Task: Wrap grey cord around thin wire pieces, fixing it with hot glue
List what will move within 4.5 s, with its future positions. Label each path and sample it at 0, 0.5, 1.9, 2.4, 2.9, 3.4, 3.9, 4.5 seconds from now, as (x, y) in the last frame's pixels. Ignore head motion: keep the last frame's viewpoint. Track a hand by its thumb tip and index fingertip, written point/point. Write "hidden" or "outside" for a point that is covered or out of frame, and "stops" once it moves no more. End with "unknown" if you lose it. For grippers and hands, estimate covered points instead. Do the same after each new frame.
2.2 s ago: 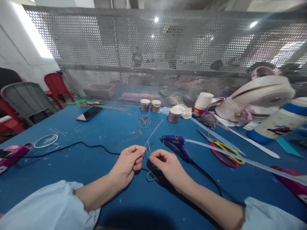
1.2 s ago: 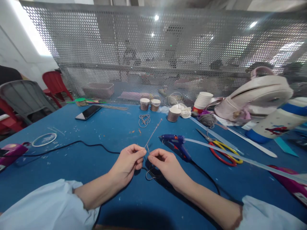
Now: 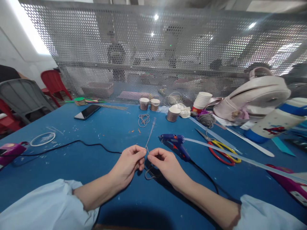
blue hot glue gun: (175, 140) (175, 140) (175, 140) (175, 140) (175, 140) (176, 150) stops
left hand: (149, 149)/(144, 154) (148, 149)/(145, 152) (145, 145)/(142, 145) (144, 144)/(141, 146) (144, 145)/(142, 146) (149, 147)/(146, 148) stops
right hand: (148, 156)/(149, 159) (148, 155)/(149, 159) (150, 164)/(150, 168) (179, 161)/(187, 172) (171, 143)/(171, 145) (169, 154)/(167, 161) stops

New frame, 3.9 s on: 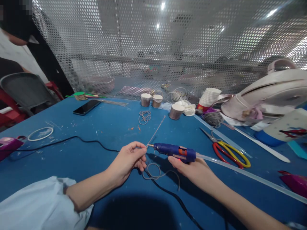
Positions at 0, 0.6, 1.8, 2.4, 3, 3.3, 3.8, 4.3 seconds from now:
right hand: (168, 156)/(168, 163) (169, 157)/(168, 164) (169, 156)/(168, 163) (169, 155)/(170, 166) (168, 157)/(169, 167) (168, 157)/(170, 167) (169, 158)/(174, 170) (172, 151)/(176, 165)

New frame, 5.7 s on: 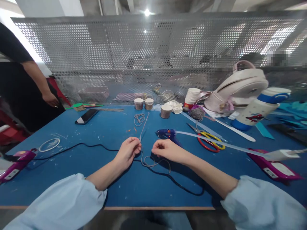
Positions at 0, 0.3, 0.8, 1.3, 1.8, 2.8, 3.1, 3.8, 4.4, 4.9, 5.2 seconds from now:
right hand: (152, 151)/(155, 153) (145, 146)/(146, 146) (139, 144)/(142, 145) (142, 145)/(142, 149) stops

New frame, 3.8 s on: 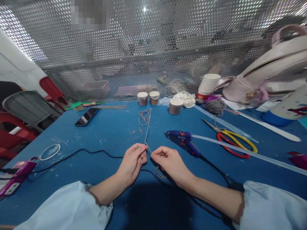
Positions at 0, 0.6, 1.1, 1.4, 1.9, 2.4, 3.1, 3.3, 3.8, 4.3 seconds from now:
thin cord-wrapped wire: (148, 127) (149, 127) (148, 127) (151, 128) (149, 126) (142, 125) (147, 127) (151, 128) (157, 131) (158, 133)
length of grey cord: (159, 171) (159, 171) (158, 172) (158, 172) (159, 171) (152, 167) (164, 173) stops
blue hot glue gun: (182, 137) (182, 137) (182, 137) (182, 137) (182, 137) (182, 137) (180, 137) (177, 136) (175, 147) (174, 148)
left hand: (146, 145)/(147, 149) (149, 147)/(146, 150) (148, 146)/(145, 149) (146, 146)/(143, 149) (146, 146)/(146, 148) (142, 143)/(141, 146) (144, 143)/(143, 147) (145, 143)/(144, 147) (149, 146)/(146, 150) (148, 147)/(147, 151)
right hand: (151, 154)/(152, 157) (152, 155)/(152, 157) (151, 155)/(152, 157) (151, 154)/(152, 157) (151, 153)/(153, 156) (155, 170)/(154, 173) (177, 142)/(180, 143) (173, 141)/(173, 142) (169, 152)/(174, 157) (168, 153)/(171, 154)

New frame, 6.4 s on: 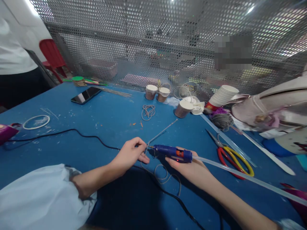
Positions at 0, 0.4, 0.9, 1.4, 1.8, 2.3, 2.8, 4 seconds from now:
blue hot glue gun: (174, 153) (174, 154) (175, 154) (175, 154) (173, 157) (173, 157) (173, 158) (191, 142)
right hand: (168, 157)/(171, 161) (167, 158)/(172, 162) (168, 158)/(173, 163) (168, 157)/(173, 162) (167, 162)/(172, 166) (166, 161)/(172, 166) (166, 161)/(172, 165) (182, 145)/(182, 154)

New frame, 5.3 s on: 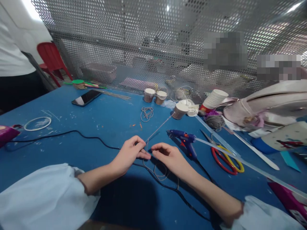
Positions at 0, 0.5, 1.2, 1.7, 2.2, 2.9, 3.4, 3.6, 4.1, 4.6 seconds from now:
left hand: (147, 142)/(144, 144) (150, 145)/(148, 146) (148, 145)/(146, 146) (150, 145)/(149, 148) (153, 147)/(151, 148) (154, 148)/(150, 149) (154, 149)/(149, 149) (154, 149)/(148, 149) stops
right hand: (153, 152)/(151, 150) (148, 152)/(149, 154) (152, 152)/(153, 155) (153, 153)/(154, 157) stops

